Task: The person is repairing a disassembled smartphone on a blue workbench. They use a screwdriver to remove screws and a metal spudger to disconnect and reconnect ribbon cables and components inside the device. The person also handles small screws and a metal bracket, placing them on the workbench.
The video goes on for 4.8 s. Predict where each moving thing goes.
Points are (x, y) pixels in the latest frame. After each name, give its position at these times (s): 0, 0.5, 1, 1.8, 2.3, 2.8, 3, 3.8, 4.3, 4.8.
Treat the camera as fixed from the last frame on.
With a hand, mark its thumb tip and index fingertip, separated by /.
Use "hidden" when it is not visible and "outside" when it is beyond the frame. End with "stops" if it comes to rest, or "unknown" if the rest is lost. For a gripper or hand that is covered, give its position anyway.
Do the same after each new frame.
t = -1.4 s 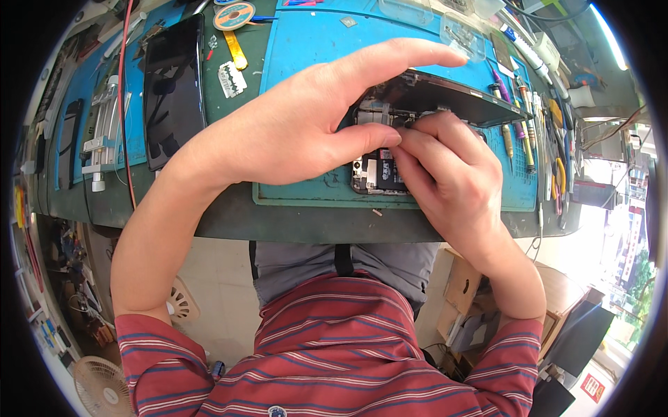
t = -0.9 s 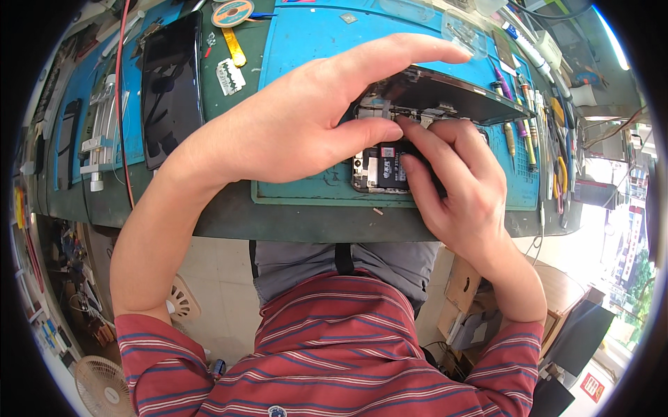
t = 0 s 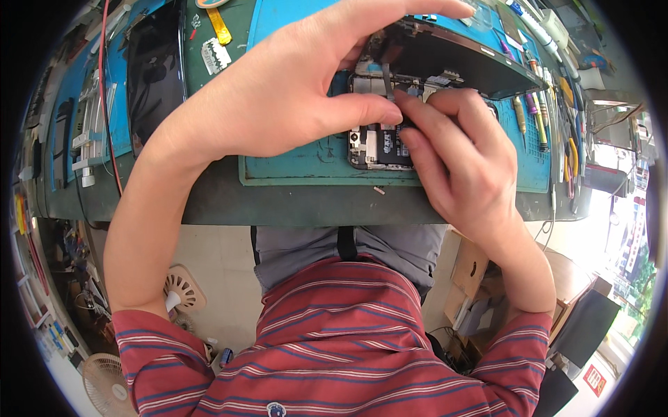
opened smartphone with attached black screen: (430, 89) (428, 78) (423, 73) (411, 73) (424, 82) (426, 87) (422, 87) (428, 90) stops
left hand: (393, 115)/(465, 7) (399, 116)/(452, 3) (393, 100)/(467, 3) (397, 109)/(456, 4) (414, 111)/(485, 5) (414, 114)/(489, 4) (392, 116)/(466, 0) (408, 118)/(474, 0) (407, 117)/outside (386, 113)/outside
right hand: (407, 134)/(403, 101) (408, 110)/(408, 98) (403, 116)/(404, 104) (400, 111)/(408, 100) (414, 122)/(408, 100) (407, 136)/(403, 105) (409, 133)/(399, 104) (385, 163)/(400, 108) (398, 162)/(407, 110) (395, 163)/(402, 110)

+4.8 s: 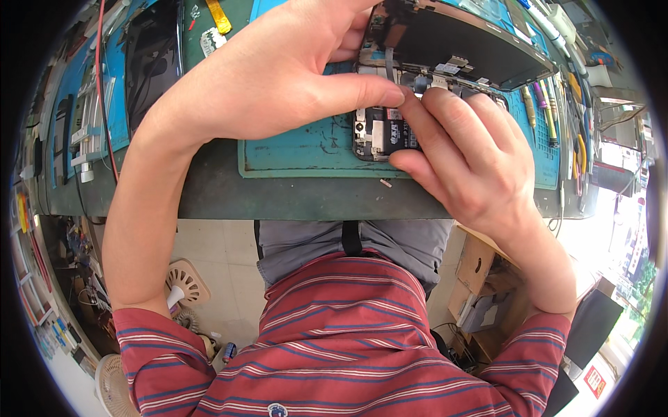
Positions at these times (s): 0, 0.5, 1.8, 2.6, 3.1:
left hand: (394, 101)/outside (397, 100)/outside (417, 108)/outside (395, 107)/outside (382, 52)/(454, 2)
right hand: (403, 154)/(410, 99) (410, 147)/(410, 101) (417, 147)/(414, 105) (418, 152)/(409, 111) (428, 156)/(437, 99)

